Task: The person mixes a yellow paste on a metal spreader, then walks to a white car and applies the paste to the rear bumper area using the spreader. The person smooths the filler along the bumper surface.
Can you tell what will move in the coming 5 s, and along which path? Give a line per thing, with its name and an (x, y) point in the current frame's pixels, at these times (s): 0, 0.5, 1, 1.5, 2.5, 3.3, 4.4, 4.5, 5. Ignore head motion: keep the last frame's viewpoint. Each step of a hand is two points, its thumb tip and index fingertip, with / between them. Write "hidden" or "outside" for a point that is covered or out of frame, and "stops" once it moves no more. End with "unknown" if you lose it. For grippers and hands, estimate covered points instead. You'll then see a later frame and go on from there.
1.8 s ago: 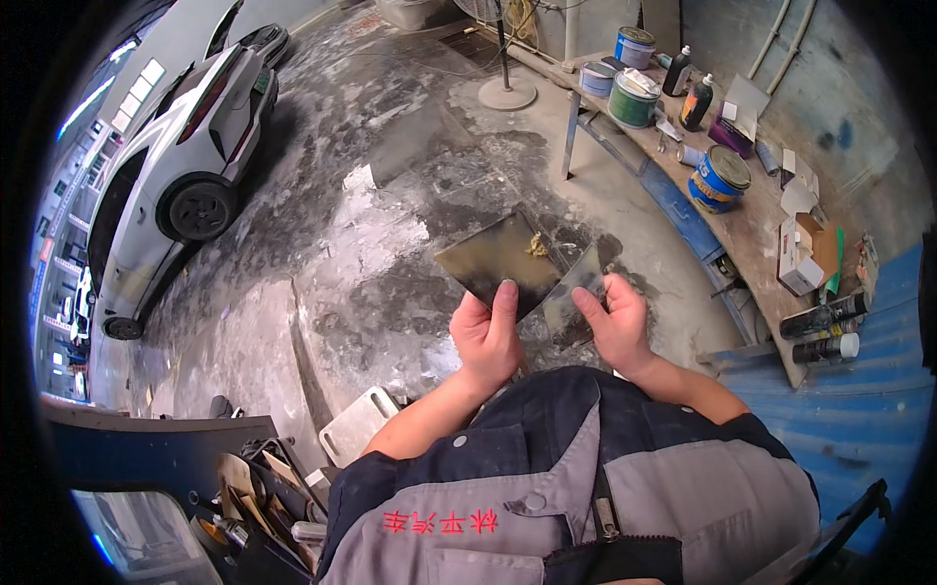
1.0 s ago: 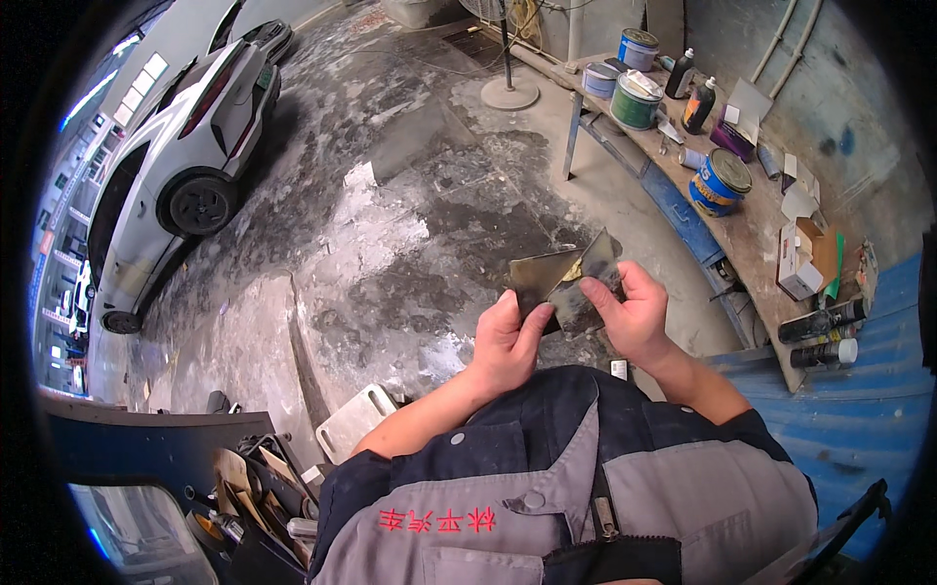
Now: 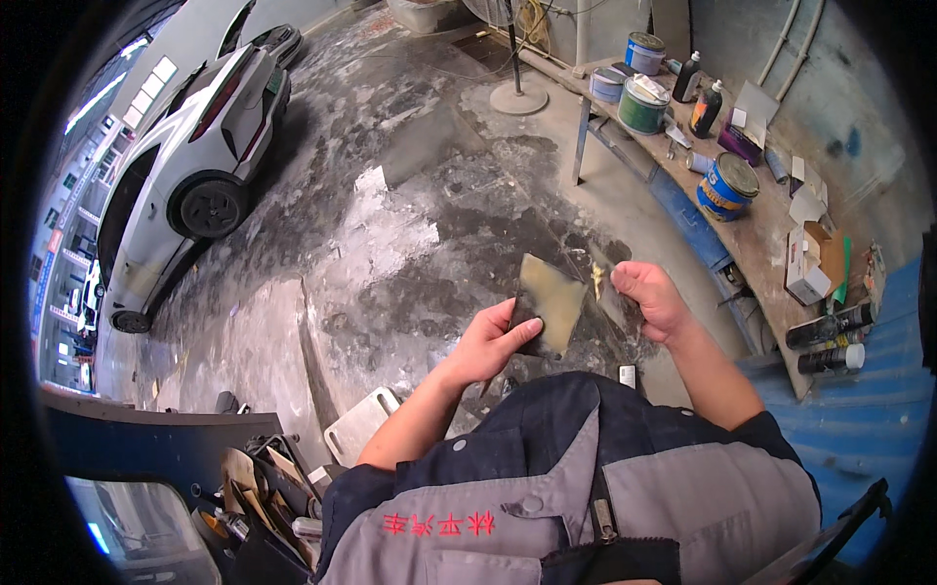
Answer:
wide putty knife with wooden handle: (546, 307) (563, 310) (544, 304) (533, 342) (503, 317) (517, 288) (551, 194) (589, 179) (644, 168)
flat metal spreader: (606, 288) (588, 315) (583, 295) (615, 264) (537, 307) (572, 293) (681, 315) (672, 334) (763, 225)
left hand: (536, 321)/(548, 316) (547, 311)/(565, 311) (549, 334)/(553, 325) (520, 332)/(536, 345) (448, 302)/(445, 299) (525, 298)/(531, 295) (553, 194)/(554, 201) (589, 179)/(593, 185) (646, 170)/(647, 179)
right hand: (608, 264)/(600, 282) (600, 287)/(576, 287) (590, 288)/(602, 302) (615, 284)/(620, 267) (527, 343)/(533, 322) (576, 293)/(569, 298) (681, 322)/(671, 325) (661, 346)/(659, 345) (760, 228)/(759, 230)

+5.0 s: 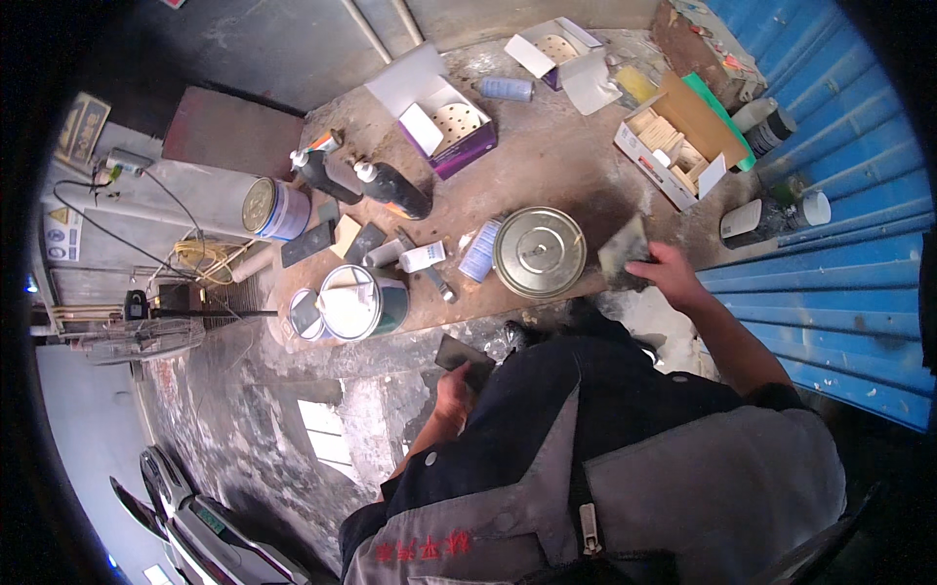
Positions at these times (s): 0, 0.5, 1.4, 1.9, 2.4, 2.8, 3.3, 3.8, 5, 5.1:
wide putty knife with wooden handle: (464, 361) (492, 279) (557, 240) (483, 219) (483, 218) (484, 218) (490, 220) (489, 219) (505, 251) (500, 270)
flat metal spreader: (624, 252) (594, 235) (621, 228) (522, 253) (519, 266) (523, 260) (536, 244) hidden (634, 204) (629, 202)
round metal can lid: (539, 250) (539, 250) (536, 233) (510, 228) (509, 232) (512, 231) (518, 232) (518, 231) (542, 250) (534, 249)
left hand: (470, 367)/(478, 359) (512, 285)/(484, 264) (569, 271)/(533, 227) (514, 238)/(503, 232) (513, 243)/(502, 231) (514, 244)/(502, 228) (524, 247)/(508, 232) (522, 245)/(507, 234) (527, 271)/(515, 251) (510, 282)/(519, 258)
right hand: (629, 269)/(626, 262) (606, 240)/(601, 240) (631, 225)/(624, 227) (532, 251)/(532, 248) (509, 258)/(506, 250) (521, 243)/(520, 239) (546, 243)/(545, 237) (515, 256)/(507, 251) (651, 206)/(646, 191) (647, 205)/(644, 192)

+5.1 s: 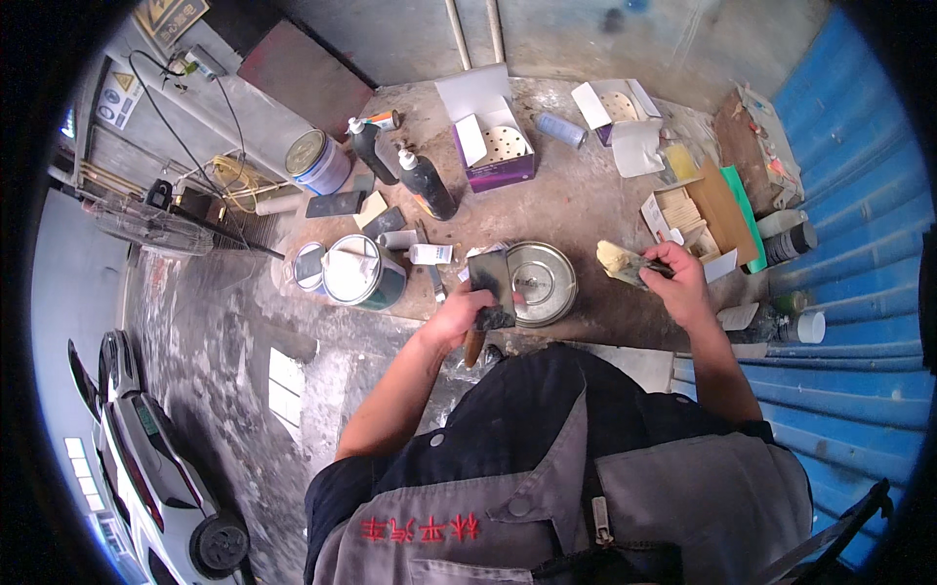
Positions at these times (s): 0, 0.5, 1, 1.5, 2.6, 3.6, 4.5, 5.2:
wide putty knife with wooden handle: (490, 287) (527, 326) (504, 329) (428, 365) (290, 381) (311, 368) (300, 356) (309, 354)
flat metal spreader: (627, 265) (583, 270) (553, 298) (419, 339) (311, 370) (329, 367) (338, 342) (342, 339)
left hand: (495, 300)/(512, 282) (527, 325)/(535, 326) (490, 341)/(506, 327) (409, 386)/(426, 363) (298, 404)/(301, 391) (307, 387)/(316, 372) (301, 376)/(308, 361) (314, 379)/(317, 367)
right hand: (641, 272)/(643, 260) (608, 276)/(611, 274) (570, 296)/(581, 293) (449, 342)/(445, 349) (328, 387)/(324, 383) (339, 383)/(340, 381) (350, 356)/(344, 357) (356, 371)/(356, 362)

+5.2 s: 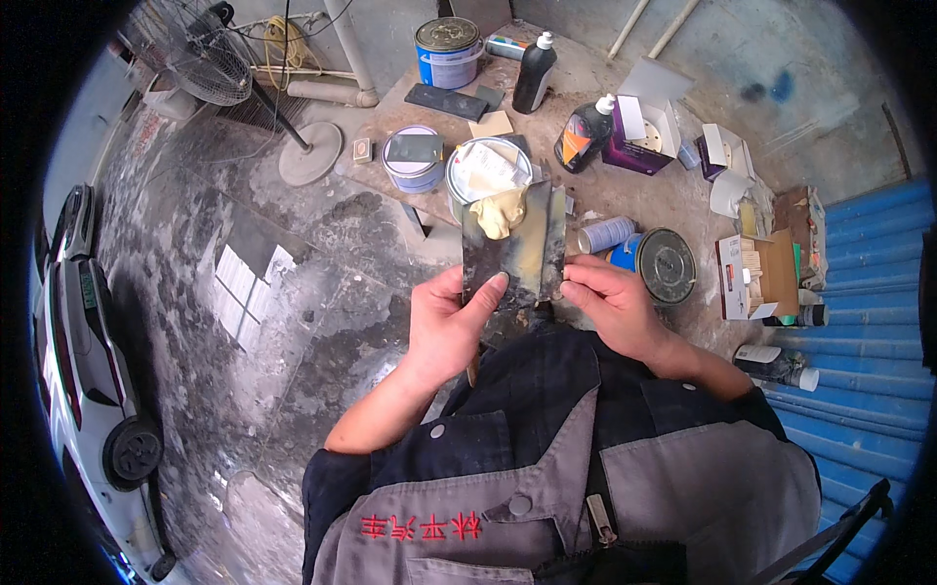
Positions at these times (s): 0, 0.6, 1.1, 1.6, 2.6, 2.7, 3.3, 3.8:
wide putty knife with wooden handle: (505, 249) (487, 229) (514, 242) (522, 245) (526, 255) (526, 256) (511, 238) (520, 241)
flat metal spreader: (555, 246) (542, 226) (563, 237) (568, 243) (566, 253) (566, 254) (560, 236) (570, 231)
left hand: (502, 283)/(507, 269) (487, 269)/(495, 253) (514, 283)/(519, 273) (519, 285)/(521, 277) (515, 291)/(517, 284) (516, 292)/(517, 286) (511, 271)/(520, 253) (518, 268)/(528, 252)
right hand: (564, 291)/(562, 279) (581, 276)/(561, 246) (577, 277)/(567, 254) (577, 276)/(569, 258) (568, 286)/(561, 274) (568, 287)/(561, 276) (605, 273)/(587, 258) (602, 283)/(595, 258)

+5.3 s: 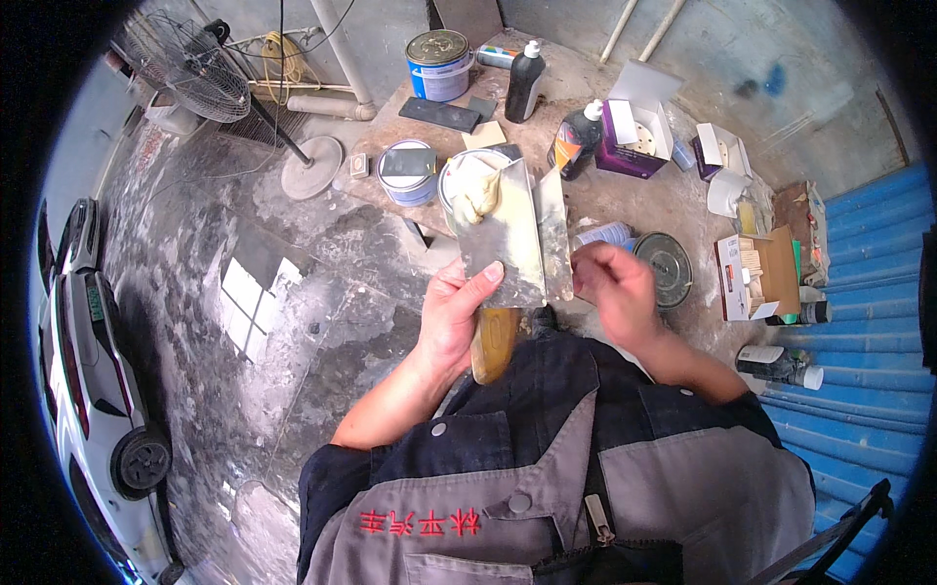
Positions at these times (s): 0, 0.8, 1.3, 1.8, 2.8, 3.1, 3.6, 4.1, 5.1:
wide putty knife with wooden handle: (498, 238) (380, 251) (388, 266) (373, 316) (398, 340) (396, 328) (385, 333) (388, 344) (388, 346)
flat metal spreader: (555, 237) (419, 238) (423, 253) (401, 295) (413, 318) (412, 307) hidden hidden hidden
white hardener tube with yellow tip: (491, 179) (491, 179) (491, 179) (491, 179) (474, 240) (463, 265) (396, 296) (387, 330) (380, 337)
left hand: (495, 269)/(510, 252) (389, 275)/(392, 265) (396, 288)/(399, 279) (383, 340)/(387, 332) (418, 353)/(417, 346) (414, 342)/(412, 336) (400, 349)/(398, 344) (402, 360)/(400, 357) (404, 363)/(403, 360)
right hand: (577, 265)/(566, 266) (606, 353)/(613, 349) (559, 316)/(572, 299) (510, 239)/(516, 232) (456, 209)/(445, 232) (424, 238)/(430, 266) (396, 309)/(422, 294) (394, 334)/(411, 317) (393, 334)/(410, 320)

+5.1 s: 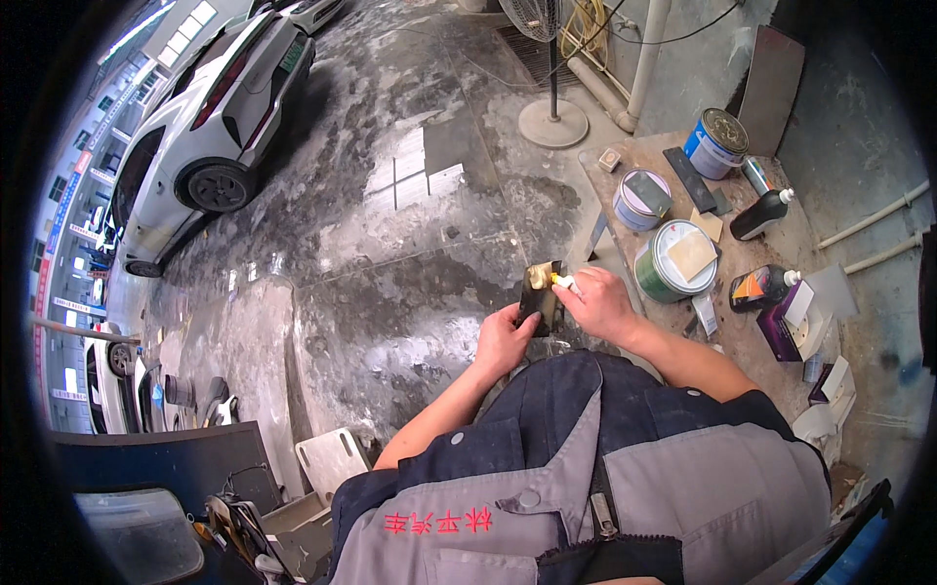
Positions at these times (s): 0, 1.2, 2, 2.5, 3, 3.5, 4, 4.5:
wide putty knife with wooden handle: (537, 295) (546, 282) (444, 224) (301, 198) (258, 158) (210, 182) (179, 198) (160, 209)
flat metal spreader: hidden (579, 279) (480, 215) (335, 169) (250, 140) (200, 167) (180, 189) (154, 200)
white hardener tube with yellow tip: (570, 284) (661, 246) (626, 214) hidden hidden hidden hidden hidden
left hand: (536, 317)/(535, 314) (547, 300)/(553, 296) (438, 240)/(448, 236) (302, 206)/(308, 202) (259, 166)/(262, 167) (205, 189)/(212, 183) (178, 201)/(180, 201) (157, 214)/(160, 211)
right hand: (559, 291)/(577, 294) (640, 256)/(655, 261) (480, 225)/(478, 234) (334, 162)/(338, 159) (256, 140)/(250, 132) (208, 158)/(198, 163) (186, 184)/(180, 188) (159, 195)/(152, 197)

